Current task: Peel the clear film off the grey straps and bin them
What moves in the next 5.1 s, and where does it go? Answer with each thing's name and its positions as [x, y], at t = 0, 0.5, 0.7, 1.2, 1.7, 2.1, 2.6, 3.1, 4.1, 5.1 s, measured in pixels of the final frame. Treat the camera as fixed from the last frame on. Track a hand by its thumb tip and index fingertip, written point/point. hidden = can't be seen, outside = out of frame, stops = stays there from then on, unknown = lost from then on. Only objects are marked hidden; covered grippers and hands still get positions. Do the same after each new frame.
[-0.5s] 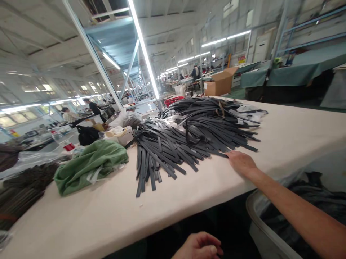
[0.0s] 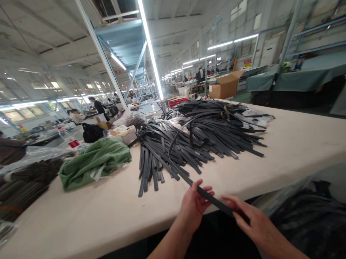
grey strap: [208, 196] [226, 202] [235, 201] [251, 194] [250, 190] [251, 199] [241, 215] [222, 228] [218, 222] [229, 244]
clear plastic film sleeve: hidden hidden hidden [173, 123] [172, 128] [170, 134] [172, 145] [180, 147] [188, 151] [190, 151]
left hand: [194, 182]/[200, 182] [229, 211]/[235, 218] [234, 207]/[235, 215] [174, 126]/[172, 127] unknown

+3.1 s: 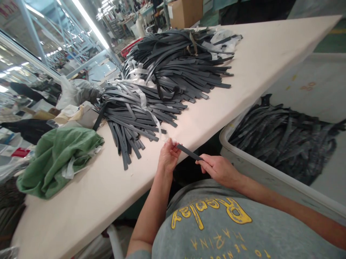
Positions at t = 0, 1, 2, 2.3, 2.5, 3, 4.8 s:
grey strap: [201, 160] [199, 157] [208, 169] [208, 172] [219, 182] [233, 179] [215, 185]
clear plastic film sleeve: [146, 106] [157, 107] [157, 107] [183, 146] [192, 156] [204, 164] [198, 173]
left hand: [171, 138]/[171, 142] [174, 139]/[175, 141] [185, 151]/[183, 154] [204, 169]/[205, 172] [217, 181]/[218, 183] [221, 176]/[225, 180] [195, 172]/[195, 174]
right hand: [200, 161]/[202, 170] [199, 159]/[199, 165] [206, 173]/[206, 178] [206, 177]/[210, 186] [216, 186]/[220, 196] [238, 183]/[231, 174] [240, 201]/[226, 203]

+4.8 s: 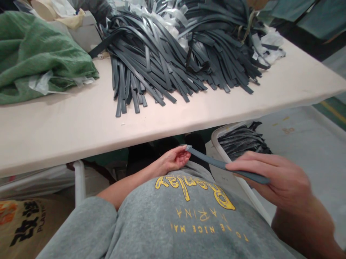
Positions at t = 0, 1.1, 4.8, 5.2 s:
grey strap: [208, 160] [273, 225] hidden hidden
clear plastic film sleeve: [189, 149] [266, 221] hidden hidden
grey strap: hidden hidden [169, 29] [161, 85]
left hand: [186, 147]/[187, 148] [217, 168]/[213, 174] [153, 103]/[158, 106] [155, 62]/[159, 60]
right hand: [239, 172]/[227, 170] [275, 152]/[261, 156] [176, 57]/[177, 59] [191, 114]/[190, 117]

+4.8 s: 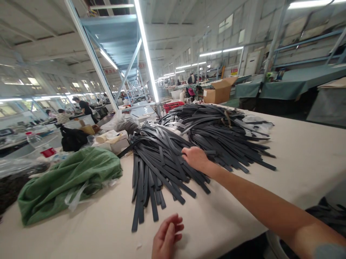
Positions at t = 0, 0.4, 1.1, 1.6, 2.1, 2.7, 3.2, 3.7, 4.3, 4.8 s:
grey strap: [174, 140] [176, 185] [253, 195] [253, 193] [254, 195] outside outside outside outside outside
clear plastic film sleeve: hidden hidden hidden [176, 126] [176, 130] [197, 164] [199, 169] [200, 169] [200, 170] [200, 199]
left hand: [172, 212]/[176, 209] [168, 164]/[171, 163] [205, 148]/[202, 151] [183, 125]/[183, 127] [176, 144]/[177, 145] [208, 212]/[211, 218] [216, 216]/[220, 224] [218, 218]/[224, 226] [237, 248]/[232, 252] outside
right hand: [183, 155]/[184, 156] [219, 220]/[220, 226] [239, 158]/[235, 159] [235, 165]/[231, 168] [241, 160]/[234, 162] outside outside outside outside outside

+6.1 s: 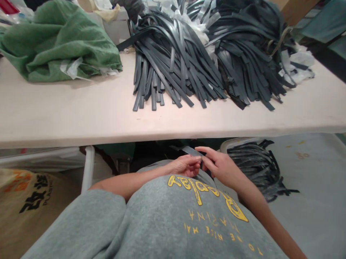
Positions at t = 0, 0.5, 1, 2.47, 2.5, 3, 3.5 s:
grey strap: [201, 158] [228, 169] [220, 168] [280, 252] [270, 238] [254, 216] [258, 186]
clear plastic film sleeve: [189, 150] [189, 150] [194, 153] [280, 252] [270, 238] [254, 216] [258, 186]
left hand: [201, 157]/[196, 158] [197, 154]/[194, 157] [198, 155]/[197, 156] [224, 158]/[224, 162] [230, 163]/[228, 166] [262, 195]/[252, 196] [284, 168]/[276, 165]

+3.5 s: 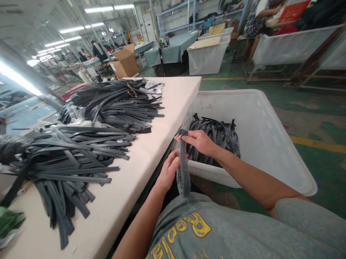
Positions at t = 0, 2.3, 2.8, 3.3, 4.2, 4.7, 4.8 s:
clear plastic film sleeve: hidden hidden [87, 123] [73, 130] [86, 169] [88, 175] [89, 176]
left hand: [180, 156]/[182, 153] [101, 210]/[114, 213] unknown
right hand: [181, 138]/[177, 141] [125, 132]/[122, 131] [102, 126]/[105, 122] [85, 134]/[96, 135] [95, 176]/[103, 176] [89, 180]/[95, 181] [88, 180]/[96, 181]

